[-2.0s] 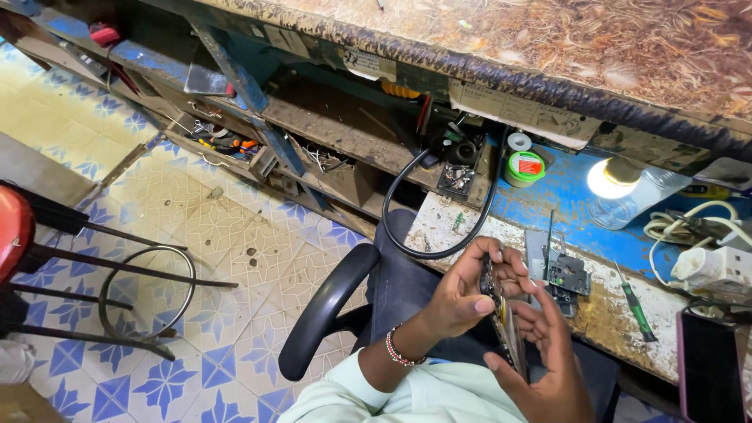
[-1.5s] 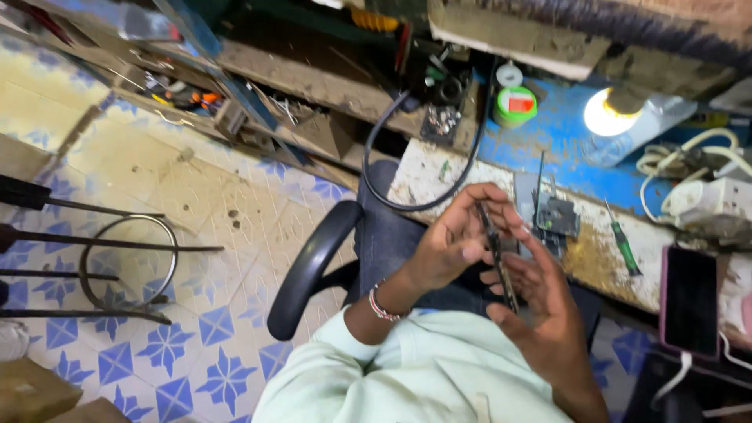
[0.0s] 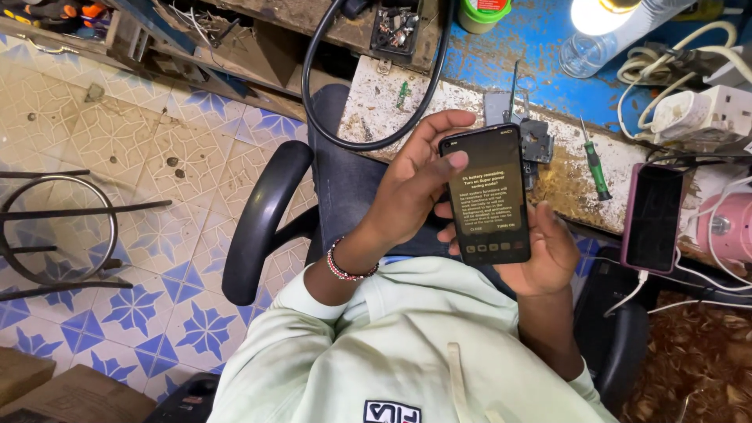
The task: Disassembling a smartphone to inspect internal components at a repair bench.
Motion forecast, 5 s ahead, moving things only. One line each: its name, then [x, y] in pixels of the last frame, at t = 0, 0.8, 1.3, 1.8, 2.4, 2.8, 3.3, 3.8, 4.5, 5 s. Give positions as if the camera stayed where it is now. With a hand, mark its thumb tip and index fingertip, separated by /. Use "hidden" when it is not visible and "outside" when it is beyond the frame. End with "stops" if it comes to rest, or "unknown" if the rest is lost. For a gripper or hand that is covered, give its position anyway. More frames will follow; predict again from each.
black smartphone with back cover removed: [486, 195] [480, 193] [481, 193] [479, 193] [469, 189] [469, 188] stops
left hand: [459, 159]/[470, 121] [462, 178]/[480, 122] [457, 175]/[478, 122] [460, 176]/[479, 122] [446, 147]/[455, 114] [451, 148]/[464, 114] [453, 150]/[468, 115] [460, 158]/[472, 116] stops
right hand: [541, 208]/[486, 193] [470, 236]/[470, 200] [503, 223]/[474, 192] [485, 229]/[474, 196] [480, 259]/[462, 184] [494, 260]/[462, 180] [488, 255]/[463, 181] [466, 222]/[470, 180] [487, 222]/[473, 172] [510, 213]/[474, 168]

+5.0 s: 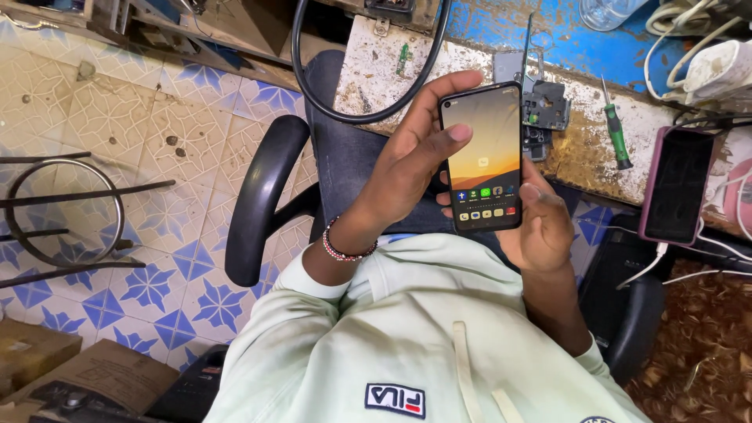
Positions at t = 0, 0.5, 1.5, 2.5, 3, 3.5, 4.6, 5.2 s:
black smartphone with back cover removed: [482, 157] [472, 154] [472, 152] [469, 155] [471, 155] [468, 181] [460, 249] [466, 252]
left hand: [467, 129]/[480, 77] [455, 117]/[464, 73] [456, 117]/[466, 72] [455, 117]/[466, 74] [462, 119]/[467, 74] [482, 189]/[481, 82] [455, 249]/[526, 183] [482, 240]/[536, 148]
right hand: [523, 188]/[483, 138] [500, 225]/[472, 146] [489, 222]/[473, 142] [472, 228]/[473, 146] [503, 214]/[474, 145] [474, 252]/[475, 181] [513, 225]/[484, 195] [525, 202]/[513, 184]

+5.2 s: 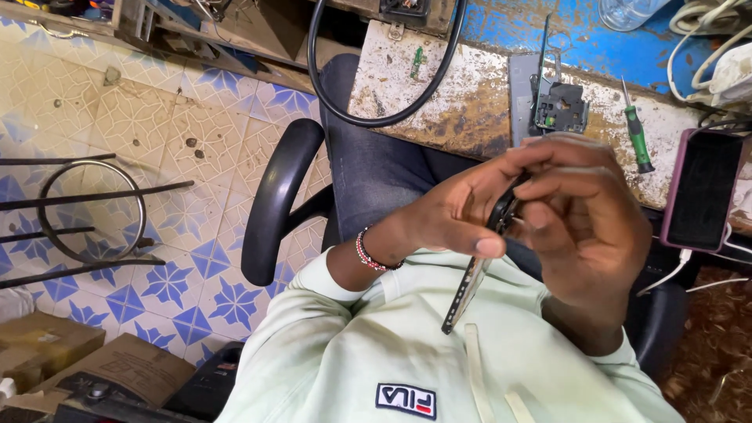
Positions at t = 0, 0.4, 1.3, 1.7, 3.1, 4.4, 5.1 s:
black smartphone with back cover removed: [479, 256] [505, 240] [507, 237] [487, 249] [450, 217] [495, 182] [496, 182]
left hand: [496, 244]/[551, 152] [548, 207]/[557, 162] [552, 210]/[557, 155] [505, 235]/[566, 171] [416, 223]/[487, 85] [533, 158]/[494, 133] [535, 160]/[496, 130]
right hand: [539, 207]/[528, 189] [572, 168]/[554, 164] [573, 177]/[555, 167] [549, 230]/[534, 185] [497, 260]/[469, 226] [530, 197]/[532, 193] [531, 197]/[532, 192]

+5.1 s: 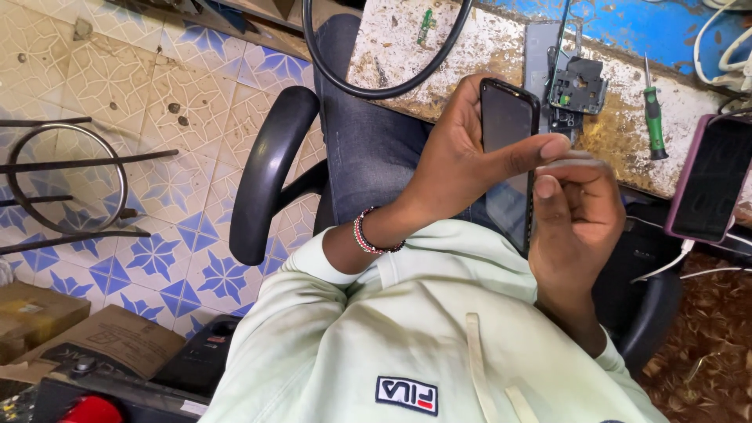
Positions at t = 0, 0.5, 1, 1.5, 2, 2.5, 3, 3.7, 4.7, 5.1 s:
black smartphone with back cover removed: [510, 165] [510, 164] [510, 164] [512, 163] [517, 173] [516, 173] [520, 180] [522, 201] stops
left hand: [559, 142]/[515, 106] [559, 142]/[516, 107] [558, 143]/[517, 105] [559, 146]/[522, 103] [553, 151]/[534, 105] [552, 158]/[535, 103] [553, 164]/[537, 106] [545, 213]/[536, 138] [547, 211]/[536, 133] [547, 213]/[536, 131]
right hand: [547, 182]/[547, 177] [548, 181]/[547, 176] [546, 180]/[547, 176] [548, 183]/[548, 180] [547, 194]/[549, 190] [548, 196]/[550, 189] [551, 203]/[554, 198] [546, 249]/[553, 231] stops

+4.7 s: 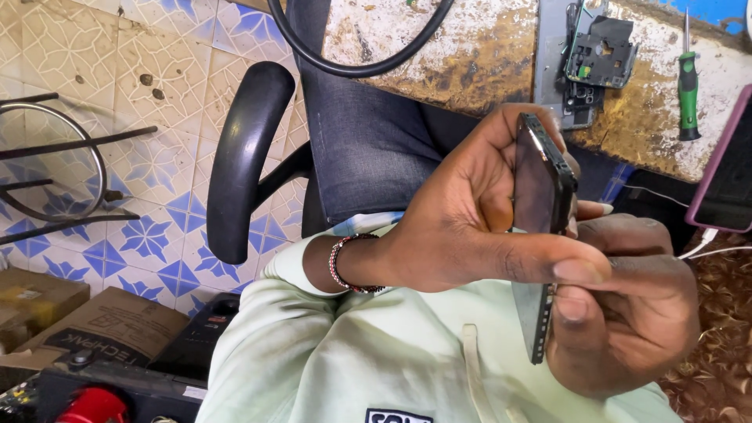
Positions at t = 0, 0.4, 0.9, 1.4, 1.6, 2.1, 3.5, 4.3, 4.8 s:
left hand: [574, 265]/[562, 152] [574, 266]/[561, 149] [571, 264]/[562, 149] [574, 266]/[560, 152] [572, 267]/[563, 151] [570, 268]/[559, 148] [573, 233]/[569, 142] stops

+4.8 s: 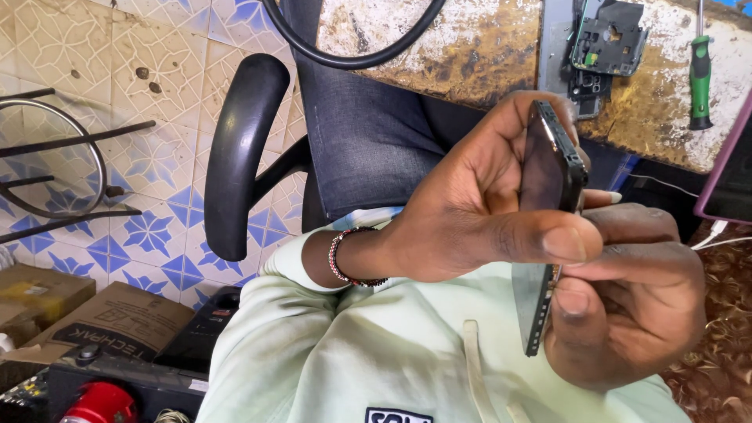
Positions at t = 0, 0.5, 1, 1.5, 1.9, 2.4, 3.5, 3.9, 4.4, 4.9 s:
black smartphone with back cover removed: [545, 221] [544, 219] [543, 214] [543, 215] [541, 210] [517, 257] [490, 334] [495, 337] [550, 228] [538, 193]
left hand: [581, 236]/[580, 133] [579, 240]/[579, 128] [577, 228]/[575, 117] [577, 227]/[572, 128] [573, 220]/[569, 112] [480, 285]/[558, 172] [444, 312]/[549, 296] [462, 323]/[546, 310] [567, 272]/[579, 160] [589, 183]/[549, 113]
right hand: [574, 287]/[586, 259] [572, 287]/[588, 257] [568, 278]/[576, 251] [570, 278]/[587, 252] [568, 272]/[566, 250] [524, 344]/[562, 275] [552, 308]/[522, 261] [568, 298]/[532, 247] [520, 303]/[577, 260] [553, 222]/[594, 181]

